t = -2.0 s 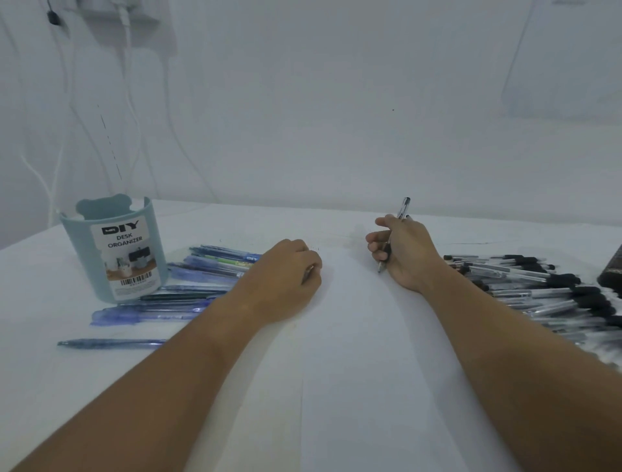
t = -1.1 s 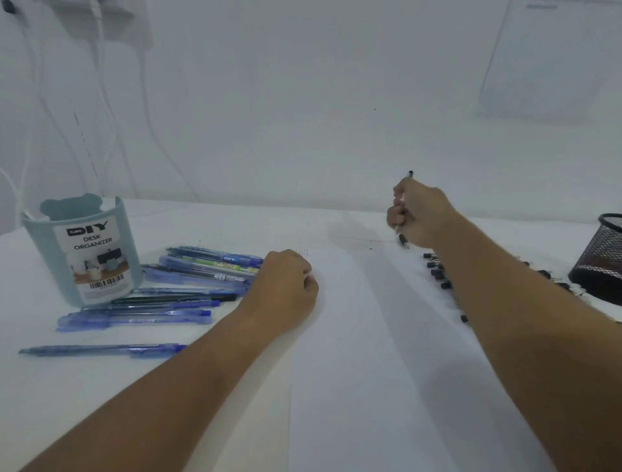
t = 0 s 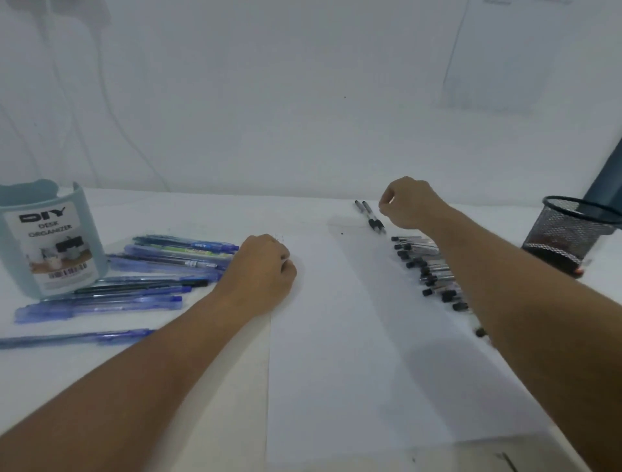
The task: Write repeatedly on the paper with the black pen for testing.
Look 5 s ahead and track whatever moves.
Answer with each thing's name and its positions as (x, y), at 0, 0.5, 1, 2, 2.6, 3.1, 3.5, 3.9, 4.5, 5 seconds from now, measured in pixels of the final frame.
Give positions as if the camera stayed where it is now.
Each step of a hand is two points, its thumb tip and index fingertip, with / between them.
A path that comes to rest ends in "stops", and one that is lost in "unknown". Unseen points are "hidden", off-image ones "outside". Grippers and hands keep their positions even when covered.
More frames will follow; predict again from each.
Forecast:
black retractable pen: (482, 332) (482, 332) (564, 362) (412, 208) (350, 198) (315, 202) stops
left hand: (285, 256)/(280, 266) (290, 262)/(287, 275) (298, 275)/(288, 274) (284, 268)/(283, 269) (283, 265)/(288, 269) (281, 264)/(268, 275) (279, 265)/(269, 272) (279, 261)/(280, 255) (281, 258)/(283, 249) (279, 259)/(279, 256)
right hand: (395, 203)/(394, 213) (474, 304)/(465, 302) (592, 409)/(553, 391) (393, 187)/(379, 174) (355, 175)/(349, 187) (292, 208)/(304, 202) (288, 225)/(302, 211) stops

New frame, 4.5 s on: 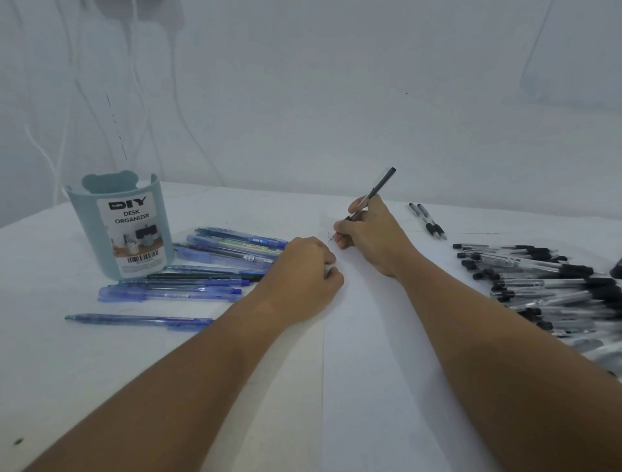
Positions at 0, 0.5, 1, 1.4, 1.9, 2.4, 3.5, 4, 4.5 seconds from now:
black retractable pen: (363, 203) (366, 203) (369, 205) (371, 204) (369, 203) (405, 199) (429, 190) (427, 214) (432, 217)
left hand: (338, 259)/(337, 249) (335, 260)/(334, 256) (334, 262)/(332, 262) (331, 264)/(324, 274) (334, 262)/(332, 261) (336, 266)/(326, 277) (337, 265)/(333, 268) (340, 264)/(335, 267) (338, 266)/(323, 276)
right hand: (339, 227)/(352, 214) (343, 228)/(355, 214) (345, 229)/(357, 214) (348, 227)/(360, 214) (346, 227)/(356, 213) (398, 187)/(386, 194) (435, 197)/(434, 195) (433, 208)/(438, 207) (463, 219)/(462, 219)

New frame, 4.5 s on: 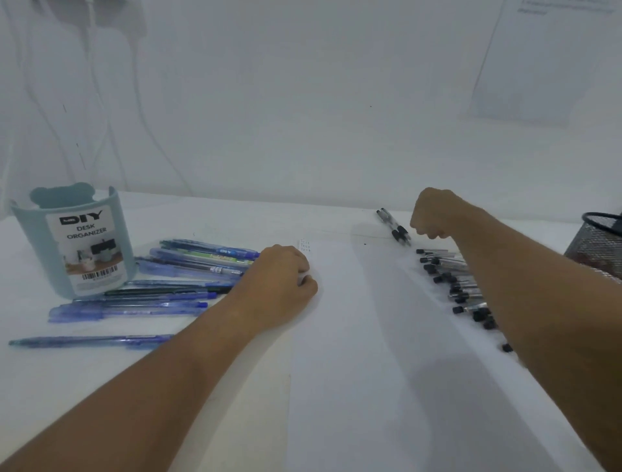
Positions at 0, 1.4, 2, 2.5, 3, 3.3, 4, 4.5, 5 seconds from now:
black retractable pen: hidden (370, 220) (359, 212) (339, 214) (336, 216) (335, 215) (340, 215) stops
left hand: (306, 274)/(292, 285) (296, 269)/(292, 279) (295, 268)/(287, 273) (298, 270)/(292, 275) (301, 268)/(295, 271) (303, 266)/(296, 269) (301, 269)/(294, 273) (302, 268)/(294, 273) (301, 270)/(300, 278)
right hand: (425, 225)/(424, 225) (368, 203)/(371, 177) (361, 192)/(358, 208) (311, 236)/(325, 221) (312, 241)/(322, 225) (312, 240)/(321, 226) (314, 239)/(326, 225) stops

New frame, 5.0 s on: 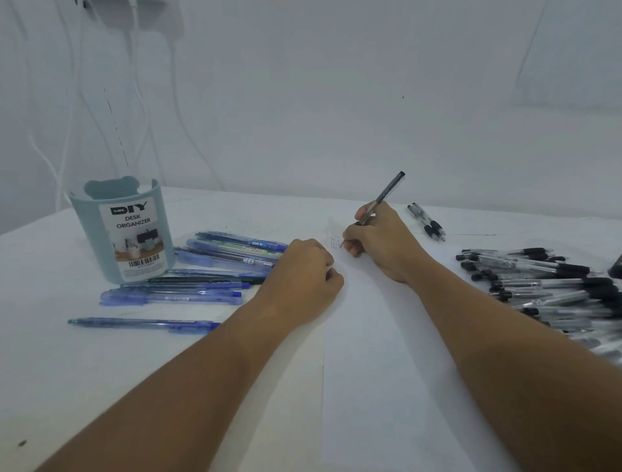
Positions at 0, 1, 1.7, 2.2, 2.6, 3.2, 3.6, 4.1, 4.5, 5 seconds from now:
black retractable pen: (373, 208) (407, 204) (440, 190) (446, 217) (437, 222) stops
black retractable pen: hidden hidden hidden hidden hidden (504, 253) (508, 251) (440, 185) (401, 226) (394, 215)
right hand: (348, 234)/(358, 220) (399, 193)/(387, 198) (429, 189)/(424, 188) (455, 215)/(462, 219) (448, 213)/(453, 219) (492, 233)/(465, 247) (496, 235)/(473, 248) (423, 152)/(408, 146) (395, 206)/(394, 190) (397, 193)/(390, 204)

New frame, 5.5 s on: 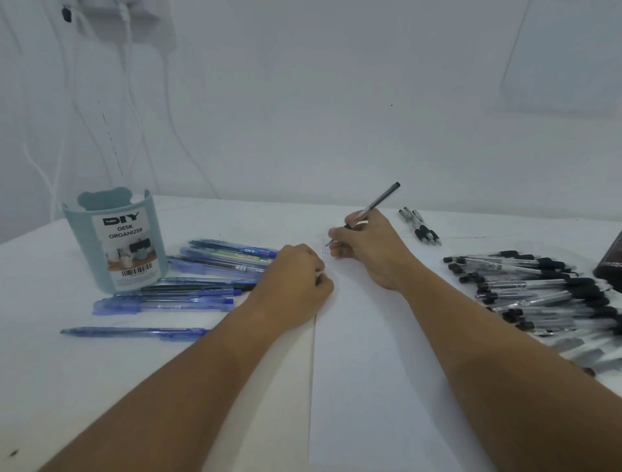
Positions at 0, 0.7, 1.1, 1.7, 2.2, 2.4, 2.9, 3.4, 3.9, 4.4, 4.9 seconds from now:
black retractable pen: (363, 214) (356, 216) (355, 217) (357, 215) (358, 215) (362, 216) (362, 215) (378, 211) (400, 213) (424, 188) (453, 214)
left hand: (325, 266)/(324, 262) (326, 265)/(321, 268) (328, 264)/(322, 267) (326, 266)/(321, 269) (327, 264)/(323, 267) (325, 266)/(319, 271) (323, 267)/(316, 272) (323, 268)/(316, 272) (321, 272)/(313, 278) (330, 275)/(318, 284) (349, 277)/(349, 274)
right hand: (333, 231)/(347, 221) (331, 243)/(342, 231) (331, 244)/(341, 231) (334, 244)/(343, 231) (336, 243)/(344, 230) (339, 244)/(350, 229) (340, 244)/(348, 231) (350, 228)/(359, 222) (401, 187)/(385, 197) (410, 186)/(407, 187) (459, 211)/(463, 212)

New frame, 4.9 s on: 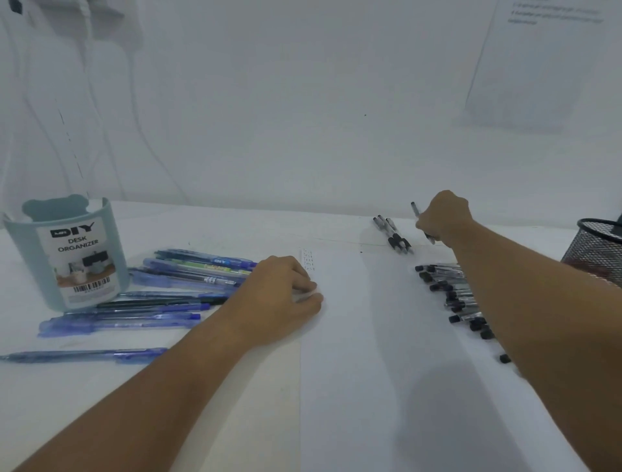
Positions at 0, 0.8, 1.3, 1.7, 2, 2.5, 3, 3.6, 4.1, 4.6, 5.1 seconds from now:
black retractable pen: (424, 223) (408, 238) stops
black retractable pen: hidden (453, 266) (449, 263) (386, 207) (370, 235) (363, 233) (345, 231) (342, 232) (341, 233) (343, 231) (347, 230)
left hand: (322, 288)/(322, 285) (302, 284)/(309, 279) (310, 285)/(310, 283) stops
right hand: (430, 219)/(433, 221) (448, 244)/(420, 256) (444, 248)/(425, 258) (384, 190)/(377, 182) (364, 222)/(366, 189) (365, 208)/(358, 215) (327, 232)/(336, 234) (317, 258)/(330, 244) (318, 260)/(328, 245) (320, 256)/(332, 243) (323, 257)/(335, 244)

